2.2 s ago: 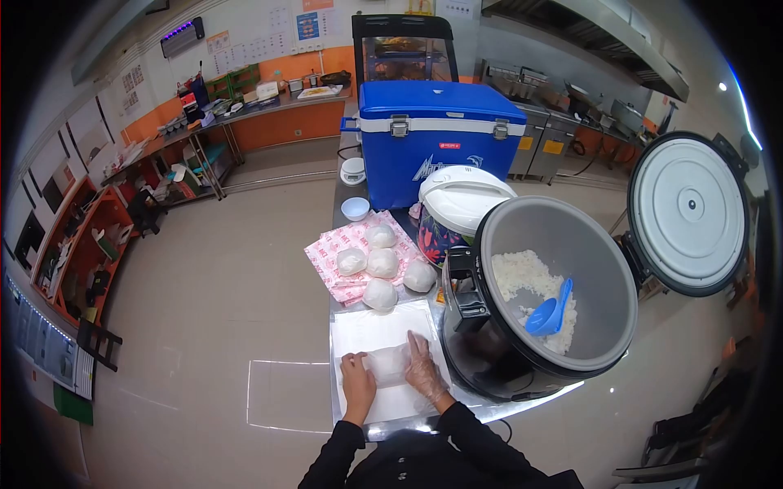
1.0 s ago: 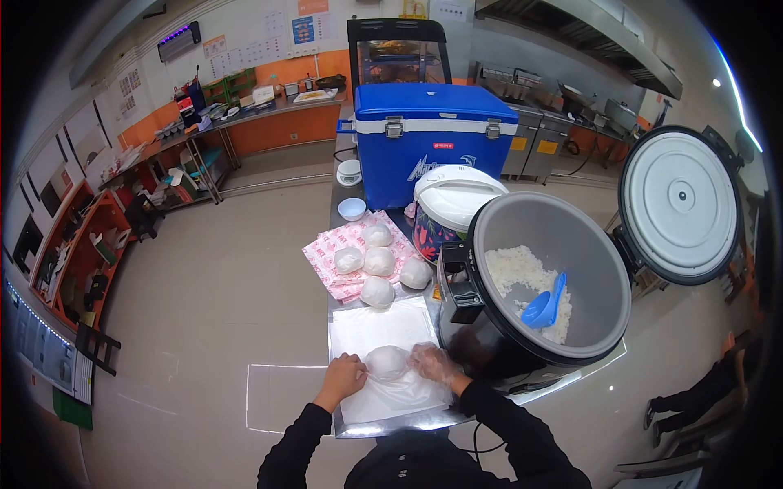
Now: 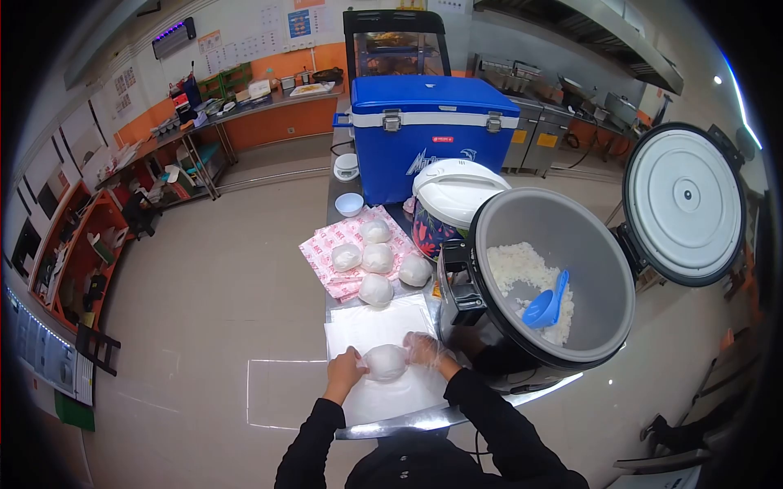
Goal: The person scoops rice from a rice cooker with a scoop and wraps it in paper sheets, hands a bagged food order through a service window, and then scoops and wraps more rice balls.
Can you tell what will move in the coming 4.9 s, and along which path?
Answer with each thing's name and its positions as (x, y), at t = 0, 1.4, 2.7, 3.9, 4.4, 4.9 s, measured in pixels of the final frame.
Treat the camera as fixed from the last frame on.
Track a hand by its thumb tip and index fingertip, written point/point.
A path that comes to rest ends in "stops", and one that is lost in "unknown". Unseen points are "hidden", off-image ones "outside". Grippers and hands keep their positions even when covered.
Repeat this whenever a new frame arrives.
blue plastic rice scoop: (544, 306) (544, 306) (544, 306) (546, 307) (527, 324) (494, 274)
paper-wrapped rice ball: (384, 361) (382, 385) (379, 338) (408, 212) stops
left hand: (368, 371)/(357, 361) (358, 404)/(352, 391) (376, 341)/(371, 325) (405, 201)/(395, 186) (446, 309)/(430, 280) (478, 312)/(438, 270)
right hand: (404, 356)/(402, 346) (405, 358)/(380, 363) (444, 379)/(446, 347) (571, 288)/(569, 279) (548, 310)/(553, 306) (514, 264)/(518, 265)

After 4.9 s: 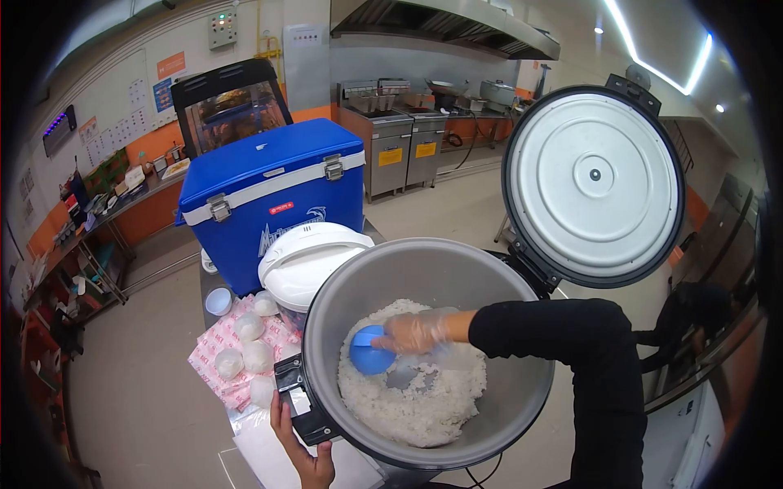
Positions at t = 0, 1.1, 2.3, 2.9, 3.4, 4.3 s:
blue plastic rice scoop: (372, 350) (372, 337) (402, 373) (400, 363) (390, 400) (416, 405)
left hand: (329, 443)/(276, 401) (332, 446)/(294, 409) stops
right hand: (378, 347)/(390, 339) (387, 327)/(366, 306) (435, 357)/(417, 339) (422, 366)/(424, 362) (404, 407)/(410, 388) (432, 428)/(425, 398)

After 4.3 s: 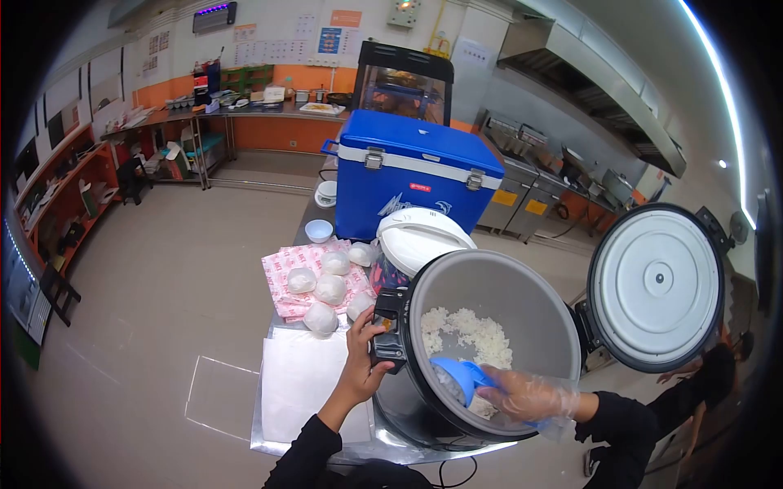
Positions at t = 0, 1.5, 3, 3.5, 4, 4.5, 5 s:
blue plastic rice scoop: (462, 377) (327, 381) hidden hidden (486, 384) (481, 392) (481, 392)
left hand: (397, 364)/(381, 326) (299, 418)/(277, 378) unknown
right hand: (479, 388)/(479, 369) (333, 399)/(336, 388) unknown

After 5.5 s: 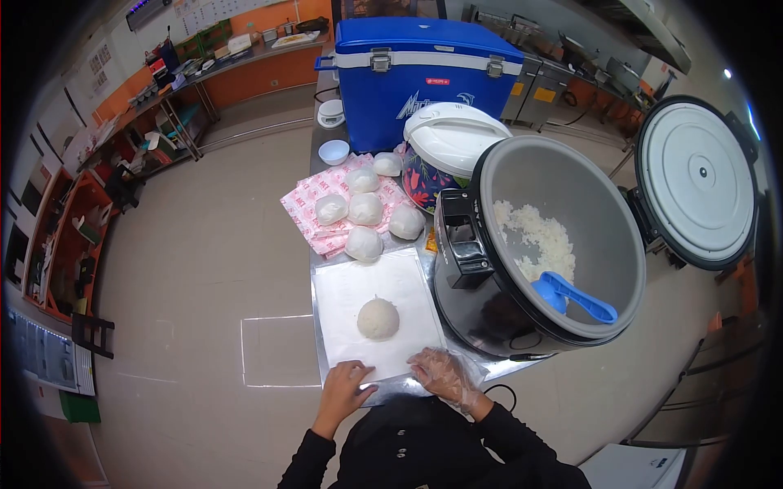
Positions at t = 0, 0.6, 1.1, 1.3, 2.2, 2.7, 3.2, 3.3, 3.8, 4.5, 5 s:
paper-wrapped rice ball: (378, 319) (378, 319) (378, 319) (378, 331) (377, 335) (375, 333) (376, 334) (375, 334) (385, 331) (382, 337) (377, 335)
left hand: (370, 383)/(366, 368) (370, 372)/(366, 373) (357, 362)/(361, 357) (353, 366)/(354, 361) (344, 378)/(343, 367) (338, 344)/(332, 318) (349, 325)/(349, 300) (355, 322)/(350, 295) (365, 307)/(364, 301) (376, 359)/(375, 353) (357, 349)/(352, 336)
right hand: (416, 367)/(413, 361) (410, 369)/(406, 354) (411, 352)/(410, 346) (415, 350)/(418, 348) (424, 357)/(427, 352) (400, 318)/(405, 316) (381, 360)/(375, 347) (382, 364)/(373, 348) (382, 362)/(369, 342) (385, 358)/(378, 345) (395, 334)/(397, 322)

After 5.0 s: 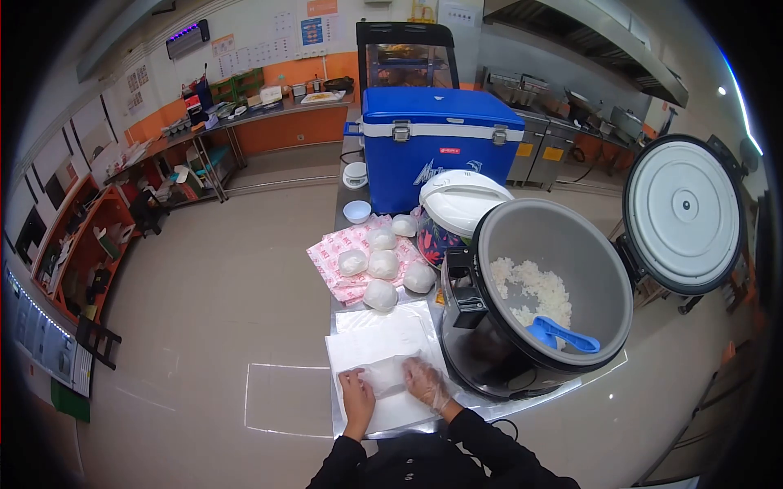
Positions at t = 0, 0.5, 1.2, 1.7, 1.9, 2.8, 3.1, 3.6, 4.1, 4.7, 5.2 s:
blue plastic rice scoop: (553, 333) (553, 333) (553, 333) (553, 333) (553, 333) (553, 333) (553, 333) (553, 333) (561, 274) (540, 321) (503, 313)
paper-wrapped rice ball: (388, 375) (389, 377) (387, 376) (390, 371) (394, 361) (395, 384) (393, 372) (411, 303) hidden hidden hidden
white wrapping paper sheet: (388, 375) (389, 377) (387, 376) (390, 371) (394, 361) (395, 384) (393, 372) (411, 303) hidden hidden hidden
left hand: (369, 384)/(365, 372) (365, 386)/(364, 375) (367, 381)/(362, 369) (367, 373)/(373, 360) (368, 372)/(385, 352) (375, 388)/(375, 378) (377, 375)/(384, 368) (413, 295)/(391, 291) (417, 285)/(402, 276) (421, 296)/(405, 270) (474, 316)/(424, 278)
right hand: (404, 373)/(407, 363) (415, 381)/(405, 366) (408, 371)/(409, 362) (414, 375)/(409, 363) (418, 366)/(405, 352) (395, 377)/(398, 370) (400, 371)/(415, 355) (559, 326)/(570, 311) (574, 284)/(576, 274) (550, 341)/(547, 337) (519, 323)/(522, 319)

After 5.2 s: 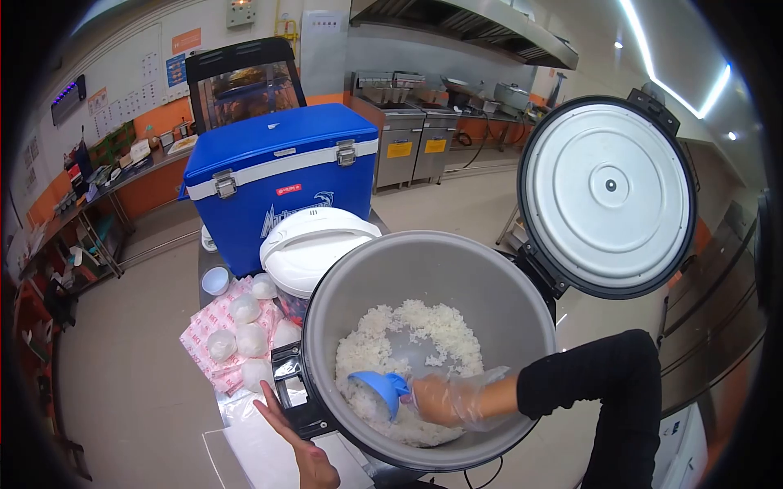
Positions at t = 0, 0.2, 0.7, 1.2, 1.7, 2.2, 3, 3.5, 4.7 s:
blue plastic rice scoop: (382, 390) (387, 403) (388, 413) (395, 409) (419, 339) (281, 466) (291, 458) (297, 485) (478, 395)
white rice mound: hidden hidden hidden (383, 422) (405, 338) (259, 472) (277, 466) (283, 464) (286, 463)
left hand: (314, 448)/(253, 398) (315, 448)/(254, 395) (317, 448)/(260, 391) (311, 452)/(263, 392) (290, 461)/(253, 415) outside/(258, 465) outside/(248, 459) outside/(276, 483) outside/(274, 488)
right hand: (403, 400)/(410, 388) (415, 412)/(422, 400) (421, 426)/(431, 413) (427, 423)/(430, 401) (450, 376)/(455, 387) outside (303, 478)/(284, 456) outside (324, 472)/(326, 470)

